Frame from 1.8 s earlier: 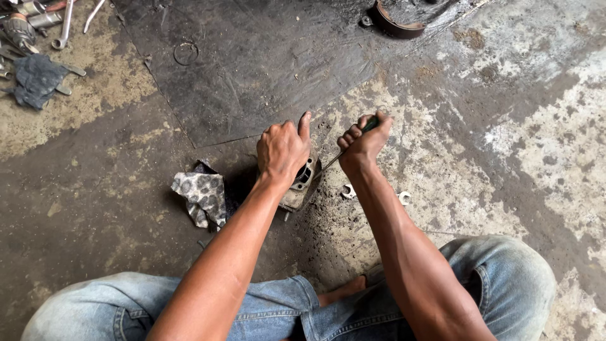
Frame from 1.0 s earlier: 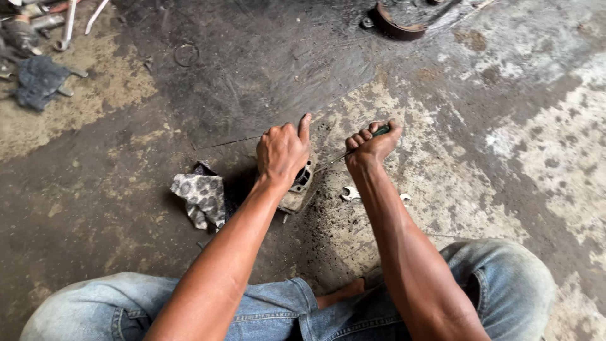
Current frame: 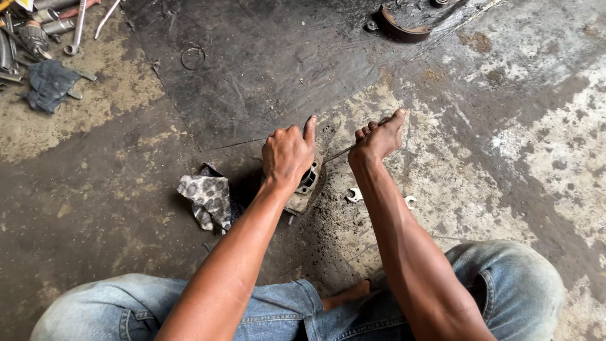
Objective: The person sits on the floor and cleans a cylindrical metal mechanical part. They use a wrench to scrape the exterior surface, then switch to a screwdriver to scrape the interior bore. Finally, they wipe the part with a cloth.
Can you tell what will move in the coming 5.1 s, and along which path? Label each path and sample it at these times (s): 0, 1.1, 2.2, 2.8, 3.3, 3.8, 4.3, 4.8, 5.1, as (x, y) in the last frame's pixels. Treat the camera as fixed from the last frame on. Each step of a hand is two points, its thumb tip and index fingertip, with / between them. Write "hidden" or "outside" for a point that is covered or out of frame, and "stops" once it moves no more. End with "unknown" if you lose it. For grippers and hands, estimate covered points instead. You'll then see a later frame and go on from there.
green-handled screwdriver: (358, 143) (351, 145) (358, 138) (361, 137) (364, 130) (361, 133) (374, 118) (369, 134) (361, 135)
right hand: (403, 114)/(385, 122) (380, 106)/(367, 119) (399, 103)/(382, 119) (399, 100)/(382, 116) (410, 92)/(392, 108) (402, 96)/(384, 113) (422, 81)/(401, 97) (410, 90)/(392, 113) (399, 93)/(381, 115)

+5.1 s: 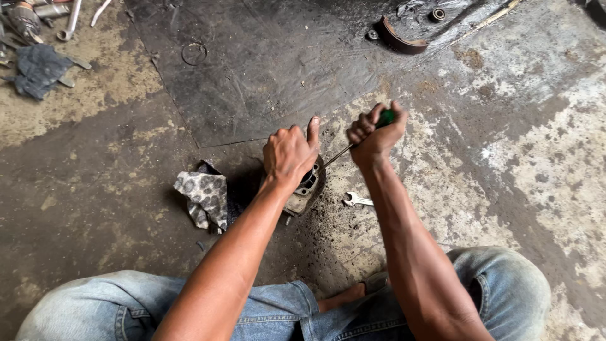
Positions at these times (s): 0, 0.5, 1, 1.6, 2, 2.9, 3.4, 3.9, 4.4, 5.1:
cylindrical metal engine part: (299, 187) (297, 190) (287, 191) (291, 194) (290, 191) (288, 193) (287, 191) (289, 192) (293, 185) (294, 188)
green-handled screwdriver: (358, 141) (354, 144) (358, 145) (339, 155) (351, 144) (345, 149) (331, 144) (323, 159) (330, 149) (324, 151)
left hand: (315, 123)/(300, 151) (317, 126)/(302, 152) (314, 152)/(286, 168) (303, 161)/(293, 161) (298, 158)/(293, 156) (291, 156)/(288, 166) (291, 164)/(289, 165) (293, 157)/(291, 163) (302, 159)/(294, 167) (301, 159)/(292, 163)
right hand: (396, 103)/(379, 123) (391, 107)/(373, 127) (398, 102)/(375, 111) (368, 109)/(354, 119) (387, 100)/(372, 114) (375, 101)/(365, 108) (357, 83)/(345, 104) (332, 95)/(330, 123) (354, 84)/(340, 112) (335, 95)/(324, 115)

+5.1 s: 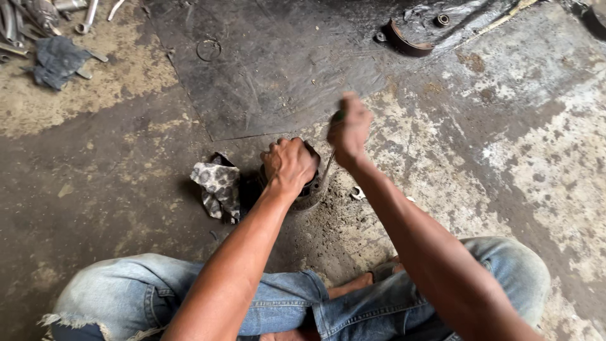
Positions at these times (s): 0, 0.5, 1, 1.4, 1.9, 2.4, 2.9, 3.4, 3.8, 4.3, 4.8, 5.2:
green-handled screwdriver: (335, 146) (338, 143) (337, 150) (344, 149) (356, 147) (359, 154) (357, 156) (366, 131) (313, 116) (329, 145) (332, 156) (342, 150)
left hand: (308, 156)/(300, 160) (305, 154)/(303, 160) (303, 151)/(299, 158) (305, 150)/(299, 157) (307, 151)/(300, 161) (304, 149)/(301, 159) (301, 145)/(296, 157) (300, 134)/(295, 156) (304, 144)/(304, 144) (301, 148)/(293, 155) stops
right hand: (347, 94)/(336, 112) (352, 92)/(343, 114) (350, 107)/(343, 125) (367, 103)/(359, 123) (379, 103)/(371, 118) (381, 116)/(378, 127) (389, 124)/(383, 132) (389, 80)/(383, 101) (311, 68)/(311, 92) (349, 95)/(344, 116) (351, 109)/(346, 127) (370, 104)/(359, 120)

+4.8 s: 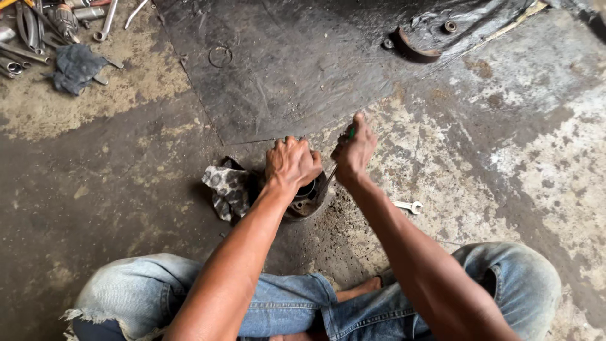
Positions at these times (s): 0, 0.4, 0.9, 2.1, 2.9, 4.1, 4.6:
green-handled screwdriver: (339, 161) (348, 156) (343, 156) (327, 136) (366, 128) (340, 127) (338, 149)
left hand: (311, 153)/(301, 156) (309, 153)/(298, 160) (308, 154)/(298, 160) (295, 142)/(291, 152) (307, 139)/(303, 157) (302, 144)/(298, 148) (300, 133)/(299, 144)
right hand: (358, 116)/(352, 133) (376, 112)/(366, 126) (363, 111)/(355, 125) (334, 91)/(332, 102) (403, 85)/(391, 102) (358, 79)/(348, 94) (355, 99)/(351, 114)

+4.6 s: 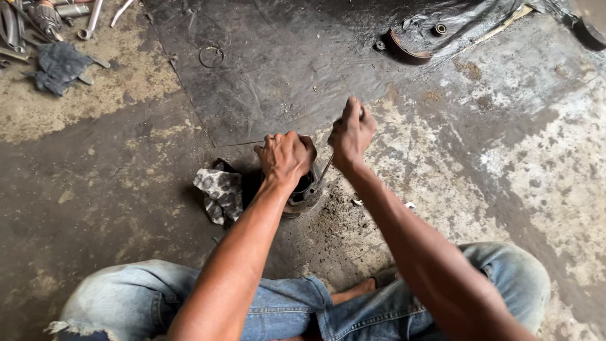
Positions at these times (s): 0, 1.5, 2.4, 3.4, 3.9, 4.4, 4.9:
green-handled screwdriver: (335, 151) (334, 152) (338, 146) (338, 143) (343, 136) (368, 152) (356, 144)
left hand: (296, 134)/(295, 144) (303, 136)/(285, 134) (308, 145)/(300, 130) (303, 140)/(303, 127) (315, 145)/(317, 135) (304, 142)/(291, 167) (309, 156)/(295, 153)
right hand: (353, 101)/(348, 116) (340, 106)/(337, 124) (352, 100)/(350, 115) (354, 98)/(350, 114) (351, 93)/(348, 111) (389, 109)/(374, 121) (386, 86)/(368, 100)

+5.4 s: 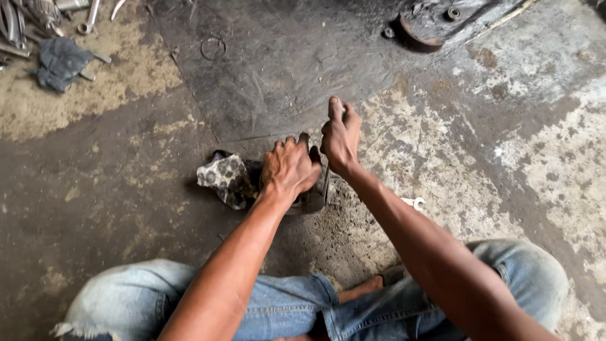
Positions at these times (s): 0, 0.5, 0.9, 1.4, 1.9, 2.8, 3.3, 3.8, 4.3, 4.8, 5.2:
green-handled screwdriver: (330, 154) (344, 132) (337, 145) (341, 143) (332, 154) (453, 74) stops
silver open-ended wrench: (394, 200) (394, 200) (394, 200) (394, 200) (394, 200) (387, 198) (363, 173) (353, 187) (351, 176) (345, 189) (344, 196)
left hand: (306, 164)/(299, 158) (322, 165)/(305, 140) (319, 171)/(301, 149) (301, 170)/(301, 136) (303, 163)/(298, 143) (295, 152)/(286, 160) (298, 156)/(289, 163) stops
right hand: (335, 97)/(329, 105) (368, 70)/(357, 90) (357, 83)/(348, 103) (362, 86)/(348, 106) (349, 101)/(340, 120) (389, 199)/(393, 187) (362, 173)/(363, 179) (357, 182)/(351, 188) (359, 180)/(348, 182) (358, 192)/(349, 187) (360, 206)/(353, 206)

